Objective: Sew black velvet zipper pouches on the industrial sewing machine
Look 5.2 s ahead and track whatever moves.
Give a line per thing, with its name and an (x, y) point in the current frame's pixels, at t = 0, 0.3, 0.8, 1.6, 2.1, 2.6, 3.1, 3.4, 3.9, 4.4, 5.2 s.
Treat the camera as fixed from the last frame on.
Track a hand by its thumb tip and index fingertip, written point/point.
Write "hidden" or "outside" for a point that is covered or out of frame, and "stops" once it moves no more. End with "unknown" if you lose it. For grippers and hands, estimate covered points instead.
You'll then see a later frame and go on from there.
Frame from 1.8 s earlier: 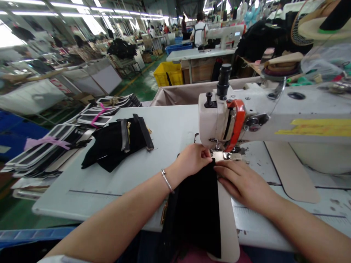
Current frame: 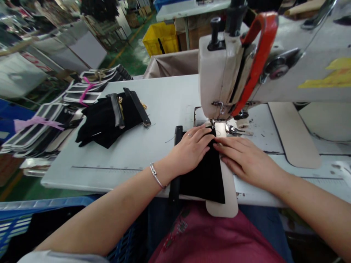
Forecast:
black velvet pouch piece with zipper: (200, 172) (200, 173) (200, 171) (198, 171) (200, 153) (201, 156) (199, 151) (197, 148) (196, 135) (197, 132) (192, 120)
beige rounded panel: (228, 179) (228, 180) (227, 179) (226, 178) (224, 163) (224, 162) (225, 163) (224, 159) (223, 147) (222, 144) (221, 135)
left hand: (210, 147)/(216, 139) (209, 148)/(215, 137) (210, 149)/(216, 137) (209, 147)/(215, 136) (214, 199)/(221, 189) (212, 200)/(220, 193) (216, 177)/(222, 167) (215, 158)/(220, 146) (212, 148)/(218, 138) (210, 169)/(215, 169) (210, 152)/(214, 154)
right hand: (225, 160)/(213, 148) (224, 160)/(212, 148) (224, 160)/(212, 147) (224, 157)/(214, 148) (236, 201)/(223, 187) (238, 203)/(223, 190) (239, 204)/(220, 191) (237, 196)/(218, 183) (232, 179)/(216, 168) (232, 179)/(219, 169) (225, 168)/(216, 157)

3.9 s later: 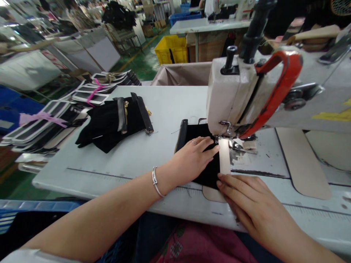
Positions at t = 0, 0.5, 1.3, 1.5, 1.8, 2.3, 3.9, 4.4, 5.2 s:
black velvet pouch piece with zipper: (199, 150) (201, 149) (196, 135) (196, 131) (196, 126) (196, 122) hidden (187, 82) hidden
beige rounded panel: (225, 164) (225, 160) (224, 150) (223, 149) (223, 147) (222, 146) hidden hidden hidden
beige rounded panel: (302, 159) (302, 159) (302, 159) (302, 159) (302, 159) (302, 159) (298, 159) (239, 199) (222, 194)
left hand: (214, 163)/(221, 153) (211, 187)/(215, 187) (211, 168)/(215, 170) (212, 164)/(216, 165) (211, 159)/(216, 158) (211, 153)/(216, 153) unknown
right hand: (233, 200)/(216, 186) (233, 201)/(220, 187) (226, 188)/(217, 173) (226, 183)/(218, 168) (227, 179)/(219, 164) (225, 173)/(219, 158) (290, 172)/(303, 154) (254, 239)/(246, 206) (239, 176)/(220, 165)

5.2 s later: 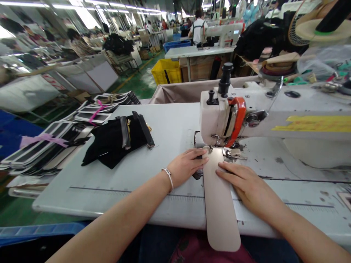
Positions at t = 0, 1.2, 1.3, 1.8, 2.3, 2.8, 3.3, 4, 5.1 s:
beige rounded panel: (220, 199) (219, 195) (220, 195) (221, 202) (221, 200) (220, 200) (225, 204) (226, 203) (228, 205)
black velvet pouch piece with zipper: (108, 140) (105, 140) (104, 137) (108, 148) (114, 163) (177, 190) (194, 199) (198, 193) (199, 184)
left hand: (203, 165)/(210, 160) (131, 148)/(133, 143) (122, 148)/(131, 145) unknown
right hand: (235, 180)/(217, 172) (232, 184)/(219, 174) (231, 184)/(218, 174) (228, 178)/(215, 171) (229, 179)/(216, 170) (217, 173)/(208, 164) (218, 172)/(212, 162) (219, 171)/(212, 161) (225, 189)/(214, 177)

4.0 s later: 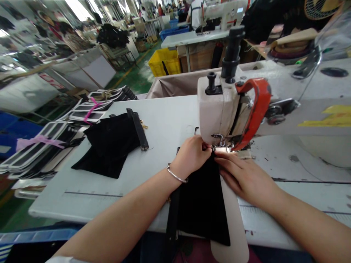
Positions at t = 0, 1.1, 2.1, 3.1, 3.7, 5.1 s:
beige rounded panel: (233, 212) (234, 212) (233, 212) (228, 191) (227, 185) (224, 162)
black velvet pouch piece with zipper: (199, 199) (199, 188) (200, 197) (199, 180) (198, 173) (195, 146)
left hand: (209, 149)/(212, 151) (217, 236)/(224, 228) (213, 164)/(215, 155) (219, 235)/(226, 229) (217, 184)/(222, 171) (213, 181)/(218, 182)
right hand: (223, 173)/(215, 161) (230, 194)/(218, 180) (230, 191)/(217, 178) (247, 231)/(228, 218) (243, 228)/(219, 216) (231, 199)/(220, 187)

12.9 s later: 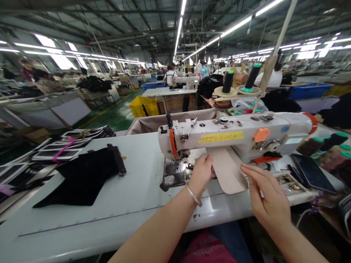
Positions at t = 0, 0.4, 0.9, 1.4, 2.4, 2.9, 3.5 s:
black velvet pouch piece with zipper: (85, 178) (85, 178) (85, 178) (85, 178) (85, 178) (85, 178) (130, 194)
stack of beige panels: (226, 174) (229, 167) stops
beige rounded panel: (228, 168) (175, 224) (177, 209) (182, 205) (185, 205) (185, 200) (186, 206)
left hand: (211, 159)/(212, 166) (171, 205)/(172, 206) (166, 189)/(176, 178) (171, 184)/(179, 175) (171, 183)/(179, 175) (133, 178)/(142, 168) (138, 168)/(138, 166)
right hand: (249, 183)/(239, 171) (199, 204)/(182, 197) (187, 184)/(178, 184) (190, 179)/(182, 177) (193, 181)/(182, 175) (193, 184)/(183, 176) (192, 181)/(182, 176)

